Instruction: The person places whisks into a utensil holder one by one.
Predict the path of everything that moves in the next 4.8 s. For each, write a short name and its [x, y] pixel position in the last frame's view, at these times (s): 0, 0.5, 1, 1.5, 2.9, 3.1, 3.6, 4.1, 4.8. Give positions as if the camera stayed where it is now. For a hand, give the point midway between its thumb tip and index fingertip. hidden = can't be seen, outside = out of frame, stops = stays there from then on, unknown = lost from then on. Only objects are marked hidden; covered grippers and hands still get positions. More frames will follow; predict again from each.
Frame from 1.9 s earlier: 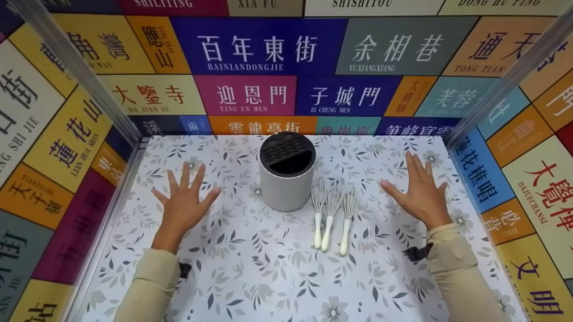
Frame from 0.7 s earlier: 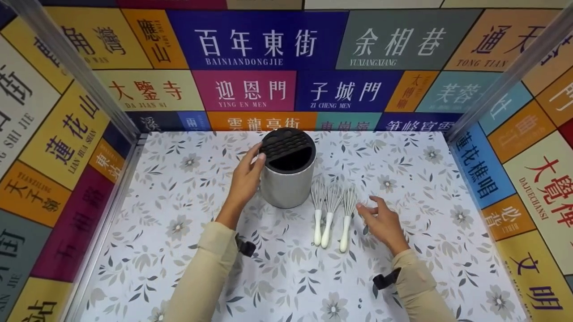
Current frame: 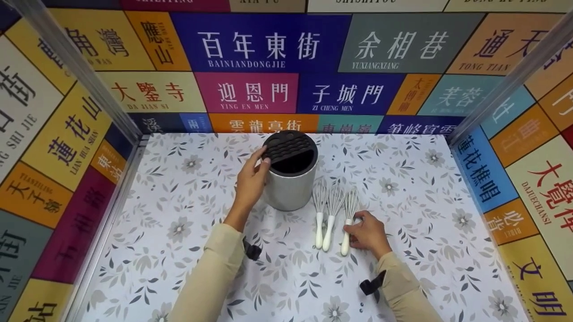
white-handled wire whisk: [347, 221] [356, 214] [346, 187] [336, 154] [295, 156] [293, 157] [291, 158] [277, 161] [277, 161]
right hand: [354, 216] [361, 209] [352, 182] [339, 151] [299, 143] [296, 145] [299, 148] [329, 148] [355, 175]

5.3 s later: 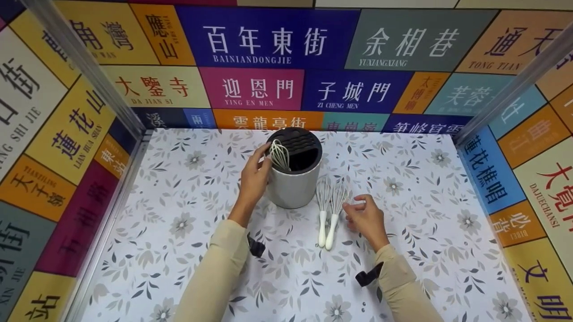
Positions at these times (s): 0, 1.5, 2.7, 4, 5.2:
white-handled wire whisk: [335, 216] [339, 210] [333, 166] [301, 139] [290, 150]
right hand: [353, 196] [345, 203] [337, 162] [307, 135] [303, 137]

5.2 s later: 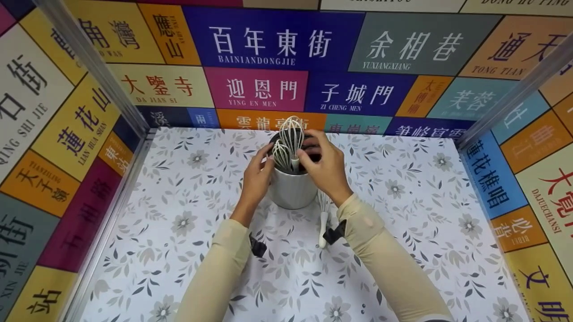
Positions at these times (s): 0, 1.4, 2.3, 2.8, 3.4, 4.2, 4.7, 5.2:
white-handled wire whisk: [323, 213] [323, 213] [323, 213] [323, 213] [326, 214] [334, 185] [336, 157] [327, 131]
right hand: [306, 137] [315, 155] [337, 192] [332, 205] [330, 210] [338, 182] [339, 154] [331, 129]

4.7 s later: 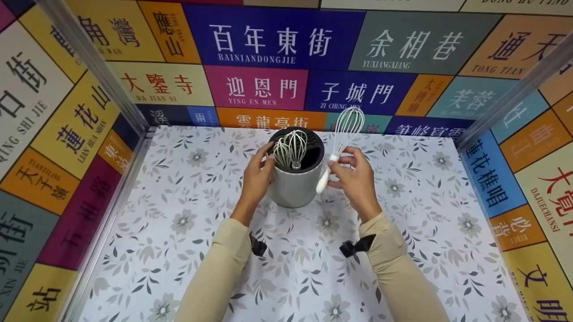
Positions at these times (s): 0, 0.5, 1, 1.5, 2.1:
white-handled wire whisk: [336, 155] [327, 129] [320, 135] [316, 143] [313, 149]
right hand: [339, 152] [331, 127] [324, 133] stops

